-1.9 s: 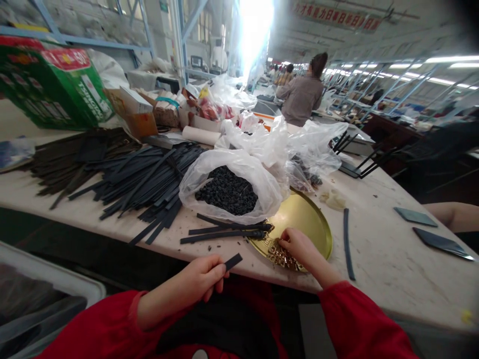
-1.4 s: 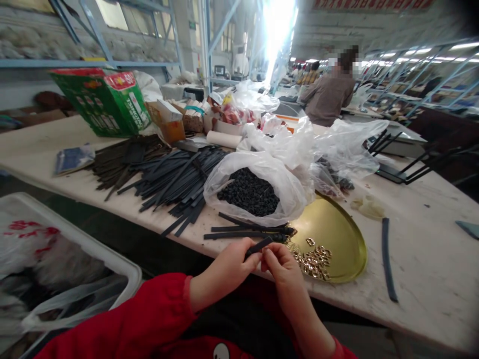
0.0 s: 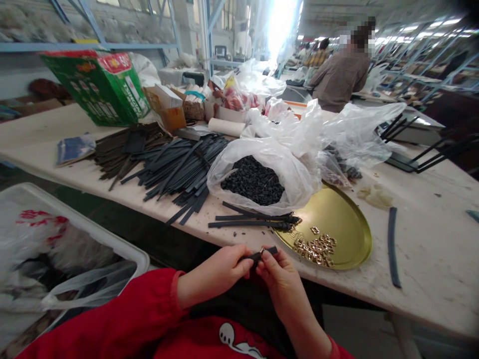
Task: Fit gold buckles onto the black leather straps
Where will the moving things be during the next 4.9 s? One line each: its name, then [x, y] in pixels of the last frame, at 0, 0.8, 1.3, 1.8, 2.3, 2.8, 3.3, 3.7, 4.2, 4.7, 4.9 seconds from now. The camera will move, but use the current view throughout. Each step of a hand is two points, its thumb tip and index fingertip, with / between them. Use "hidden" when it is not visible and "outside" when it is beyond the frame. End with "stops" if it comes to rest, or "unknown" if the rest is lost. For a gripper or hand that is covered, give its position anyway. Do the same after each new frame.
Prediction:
black leather strap: [254, 257] [257, 264] [255, 242] [243, 218] [239, 220] [252, 224] [256, 231] [257, 235] [257, 241] [260, 252] [260, 252]
small gold buckle: [262, 252] [253, 262] [249, 240] hidden hidden hidden hidden hidden hidden hidden [255, 253]
small black keeper loop: hidden hidden hidden hidden [268, 185] [262, 221] [262, 232] [261, 235] [261, 240] [262, 249] [263, 250]
left hand: [252, 263]/[253, 273] [257, 267]/[251, 272] [255, 245]/[254, 242] [244, 222]/[246, 227] [242, 222]/[244, 227] [251, 228]/[255, 231] [254, 233]/[261, 237] [253, 238]/[260, 239] [256, 245]/[258, 252] [260, 253]/[263, 261] [256, 258]/[266, 252]
right hand: [263, 254]/[265, 250] [260, 266]/[258, 270] [262, 241]/[256, 249] [269, 191]/[267, 190] [269, 188]/[266, 185] [266, 217]/[265, 222] [265, 231]/[260, 234] [260, 237]/[262, 236] [263, 242]/[265, 242] [264, 250]/[264, 247] [267, 250]/[264, 247]

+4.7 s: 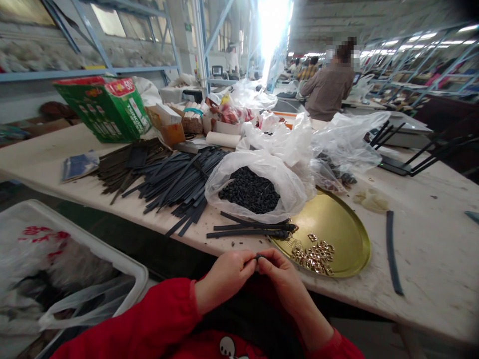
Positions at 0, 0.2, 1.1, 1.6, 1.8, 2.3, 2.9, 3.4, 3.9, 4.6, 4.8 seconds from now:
black leather strap: [257, 261] [256, 261] [244, 276] [254, 285] [254, 291] [251, 322] [251, 334] [260, 285] [275, 252] [254, 232] [250, 233]
small gold buckle: hidden [251, 262] [269, 274] [274, 282] [270, 290] hidden hidden hidden hidden hidden hidden
small black keeper loop: [258, 258] [260, 259] [253, 280] [257, 285] [256, 292] [252, 322] hidden hidden hidden hidden hidden
left hand: [256, 263]/[260, 270] [252, 267]/[262, 261] [252, 283]/[254, 279] [254, 294]/[257, 290] [256, 298]/[256, 298] [250, 327]/[253, 328] [251, 338]/[245, 355] [259, 289]/[251, 300] [273, 251]/[267, 259] [205, 200]/[202, 200] [203, 198]/[199, 198]
right hand: [260, 259]/[261, 256] [263, 259]/[261, 256] [261, 276]/[272, 281] [260, 279]/[264, 285] [260, 286]/[263, 294] [257, 318]/[258, 324] [260, 330]/[252, 328] [267, 283]/[259, 275] [281, 247]/[277, 242] [284, 237]/[287, 227] [273, 244]/[274, 232]

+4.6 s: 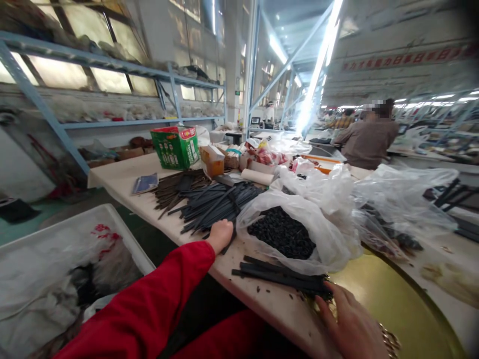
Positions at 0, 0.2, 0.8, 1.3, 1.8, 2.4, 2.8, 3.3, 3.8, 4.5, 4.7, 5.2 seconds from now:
black leather strap: [227, 244] [227, 244] [257, 295] [246, 273] [249, 289] [285, 277] [337, 312] [330, 315] [332, 342] [313, 332] [308, 332] [303, 345]
small black keeper loop: hidden hidden hidden hidden hidden [360, 274] [374, 322] [343, 333] [340, 335] [337, 338] [333, 335] [318, 344]
left hand: [238, 230]/[234, 230] [236, 229]/[232, 227] [267, 345]/[274, 342] [265, 256]/[271, 257] [272, 270]/[280, 267] [304, 282]/[314, 289] [327, 318]/[335, 330] [337, 333]/[328, 334] [322, 346]/[319, 352] [308, 341]/outside [301, 338]/[300, 354] [299, 346]/outside
right hand: [322, 297]/[326, 284] [309, 302]/[310, 287] [265, 333]/[269, 341] [304, 262]/[301, 261] [301, 246]/[298, 248] [361, 275]/[363, 280] [381, 329]/[375, 324] [345, 332]/[339, 338] [332, 344]/[326, 349] [342, 336]/[341, 331] [337, 329]/[334, 325] [320, 349]/[319, 334]

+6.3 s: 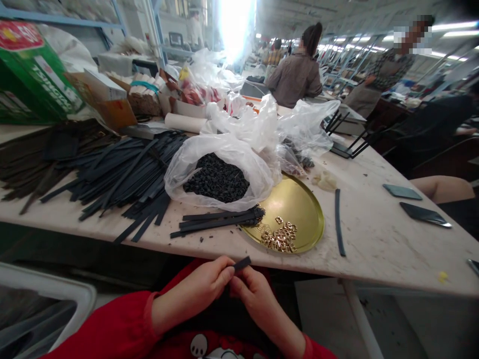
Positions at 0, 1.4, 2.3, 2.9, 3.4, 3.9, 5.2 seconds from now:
black leather strap: [238, 266] [231, 254] [246, 243] [241, 269] [242, 272] [241, 268] [233, 276]
small gold buckle: hidden [245, 270] [259, 238] [252, 261] [255, 262] [235, 270] [226, 268]
left hand: [233, 270]/[235, 276] [238, 260]/[238, 263] [240, 249]/[243, 261] [235, 273]/[234, 288] [237, 281]/[236, 297] [237, 274]/[231, 284] [225, 276]/[221, 281]
right hand: [235, 275]/[233, 280] [243, 286]/[241, 273] [260, 240]/[261, 234] [255, 256]/[248, 247] [255, 262]/[245, 257] [244, 267]/[235, 268] [230, 277]/[233, 280]

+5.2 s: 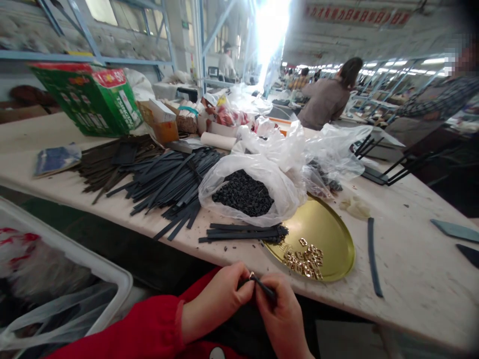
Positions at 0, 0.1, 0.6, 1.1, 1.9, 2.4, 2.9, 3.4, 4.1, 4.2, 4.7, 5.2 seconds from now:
black leather strap: [259, 284] [259, 275] [250, 243] [235, 228] [246, 249] [251, 262] [253, 272] [251, 285] [251, 298] [250, 297] [246, 296] [249, 307]
small gold buckle: [252, 275] [251, 270] [242, 244] [241, 247] [238, 254] [243, 263] hidden hidden hidden hidden [246, 290] [251, 295]
small black keeper loop: hidden hidden hidden [262, 202] [253, 258] [261, 262] [260, 272] [252, 283] [252, 296] [252, 295] [250, 297] [249, 299]
left hand: [252, 283]/[247, 288] [250, 278]/[246, 282] [246, 247]/[250, 245] [237, 229]/[239, 234] [248, 259]/[250, 261] [252, 270]/[253, 274] [249, 275]/[248, 280] [249, 293]/[242, 306] [247, 302]/[244, 317] [247, 302]/[245, 317] [244, 300]/[247, 291] [245, 299]/[238, 294]
right hand: [256, 285]/[259, 289] [255, 277]/[258, 282] [260, 225]/[255, 229] [262, 205]/[260, 203] [254, 258]/[255, 255] [254, 265]/[255, 266] [259, 273]/[256, 268] [255, 290]/[255, 283] [252, 301]/[253, 296] [251, 301]/[252, 296] [253, 296]/[251, 292] [249, 302]/[252, 305]

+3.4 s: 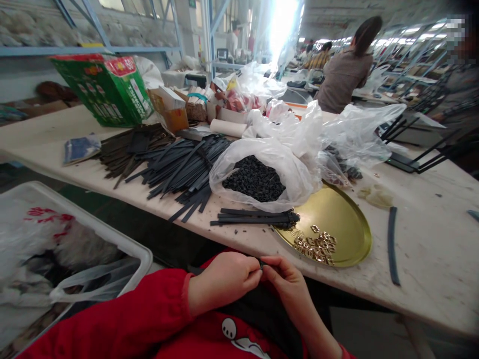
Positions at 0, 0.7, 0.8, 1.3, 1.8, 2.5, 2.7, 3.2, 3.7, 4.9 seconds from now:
black leather strap: [260, 264] [260, 277] [259, 276] [255, 274] [258, 284] [252, 295] [252, 295] [252, 298] [242, 308] [251, 306]
small gold buckle: hidden hidden hidden [255, 269] [260, 273] [272, 293] [272, 294] [272, 296] [264, 305] [271, 299]
small black keeper loop: [261, 263] [261, 275] [261, 274] [259, 276] [258, 277] [251, 293] [250, 293] [251, 296] hidden [250, 301]
left hand: [259, 271]/[251, 282] [256, 280]/[253, 293] [256, 280]/[253, 293] [253, 277]/[256, 270] [254, 277]/[247, 272] [252, 301]/[262, 297] [250, 300]/[262, 297] [254, 298]/[258, 303] [249, 287]/[243, 303] [252, 305]/[247, 314]
right hand: [264, 269]/[264, 263] [261, 279]/[262, 275] [260, 279]/[261, 275] [262, 274]/[260, 272] [258, 279]/[260, 283] [258, 286]/[260, 291] [258, 284]/[259, 291] [256, 288]/[258, 297] [249, 299]/[251, 309] [254, 298]/[257, 301]

